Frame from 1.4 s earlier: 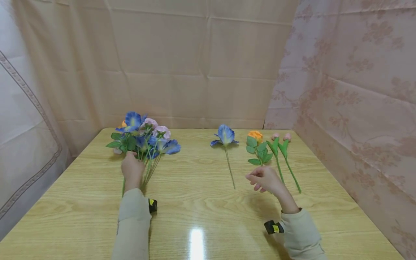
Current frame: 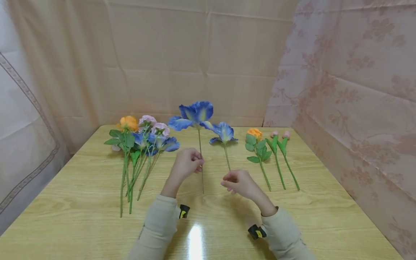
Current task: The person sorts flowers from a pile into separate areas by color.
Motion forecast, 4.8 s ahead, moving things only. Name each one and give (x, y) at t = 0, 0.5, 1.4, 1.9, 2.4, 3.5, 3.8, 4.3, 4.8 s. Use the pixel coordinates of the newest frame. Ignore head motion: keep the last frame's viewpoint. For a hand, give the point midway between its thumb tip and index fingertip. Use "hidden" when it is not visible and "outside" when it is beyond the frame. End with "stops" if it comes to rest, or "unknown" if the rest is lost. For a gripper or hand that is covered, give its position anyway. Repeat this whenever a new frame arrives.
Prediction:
blue iris flower: (198, 130) (210, 139) (227, 129) (233, 133) (230, 137) (237, 144) stops
left hand: (204, 161) (214, 165) (218, 166) (218, 169) (218, 171) (220, 174) (218, 174) (180, 158) (147, 166)
right hand: (223, 182) (216, 182) (227, 174) (237, 168) (236, 168) (237, 172) (235, 171) (230, 173) (228, 175)

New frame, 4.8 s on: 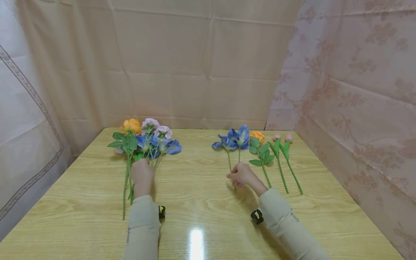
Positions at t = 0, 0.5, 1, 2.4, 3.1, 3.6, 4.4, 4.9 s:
pale pink peony stem: (154, 145) (153, 145) (153, 143) (188, 127) (204, 132) (203, 141) (203, 158) (203, 158)
left hand: (150, 168) (148, 172) (146, 172) (191, 166) (201, 170) (199, 169) (200, 172) (199, 173)
right hand: (230, 177) (230, 178) (230, 179) (202, 187) (199, 187) (201, 188) (203, 190) (204, 190)

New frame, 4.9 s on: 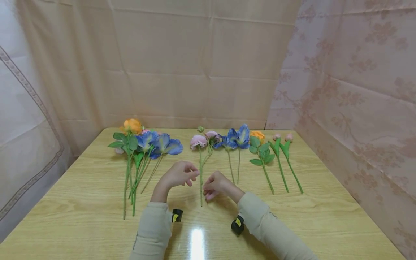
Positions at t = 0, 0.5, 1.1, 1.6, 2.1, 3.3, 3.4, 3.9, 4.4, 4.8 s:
blue iris flower: (163, 152) (163, 152) (163, 152) (164, 152) (164, 155) (188, 134) (190, 134) (195, 135) (217, 135) (229, 138)
left hand: (199, 173) (196, 173) (166, 169) (156, 173) (154, 177) (190, 171) (192, 172) (198, 172) (200, 173) (201, 176)
right hand: (204, 189) (200, 187) (199, 190) (199, 193) (200, 195) (194, 189) (194, 189) (196, 187) (213, 178) (226, 175)

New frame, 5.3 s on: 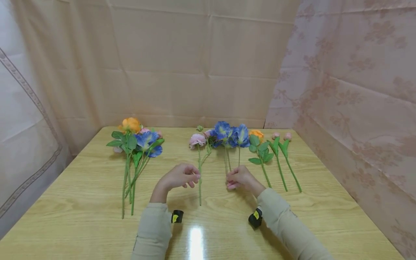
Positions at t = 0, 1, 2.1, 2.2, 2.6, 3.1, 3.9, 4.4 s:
orange rose with leaves: (127, 147) (127, 147) (127, 147) (127, 147) (129, 146) (123, 136) (151, 119) (180, 122)
left hand: (200, 176) (191, 166) (131, 171) (130, 173) (130, 179) (128, 167) (164, 157) (188, 163)
right hand: (227, 179) (222, 181) (219, 183) (219, 184) (219, 184) (220, 185) (217, 186) (217, 182)

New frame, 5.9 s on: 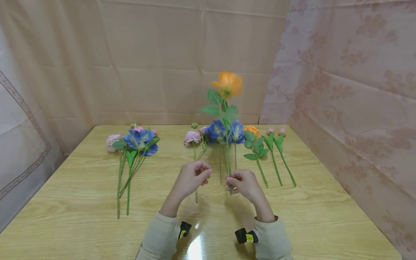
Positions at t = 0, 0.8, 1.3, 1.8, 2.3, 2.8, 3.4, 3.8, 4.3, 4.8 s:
orange rose with leaves: (226, 121) (255, 135) (253, 143) stops
pink and white peony stem: (122, 154) (122, 154) (122, 154) (122, 154) (122, 154) (122, 154) (122, 154) (122, 154) (121, 154) (114, 145)
left hand: (212, 172) (211, 173) (211, 175) (212, 177) (210, 176) (160, 154) (122, 174) (119, 184) (116, 185) (111, 181)
right hand: (228, 181) (260, 174) (260, 178) (260, 179) (260, 177) (257, 175) (254, 175) stops

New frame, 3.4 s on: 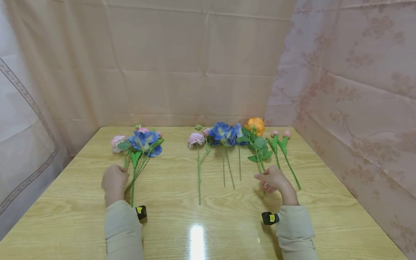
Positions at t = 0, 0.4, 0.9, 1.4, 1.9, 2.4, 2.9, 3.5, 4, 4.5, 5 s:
pink and white peony stem: (127, 155) (127, 155) (126, 154) (119, 145) (115, 134) (135, 128) (157, 126) (187, 127) (194, 130) (194, 134) (196, 147)
left hand: (126, 175) (123, 184) (121, 186) (116, 182) (119, 167) (143, 161) (169, 162) (193, 168) (198, 170) (199, 174) (196, 175)
right hand: (258, 177) (257, 179) (257, 179) (256, 179) (253, 179) (244, 180) (229, 175) (209, 188) (198, 191) (198, 188) (196, 187)

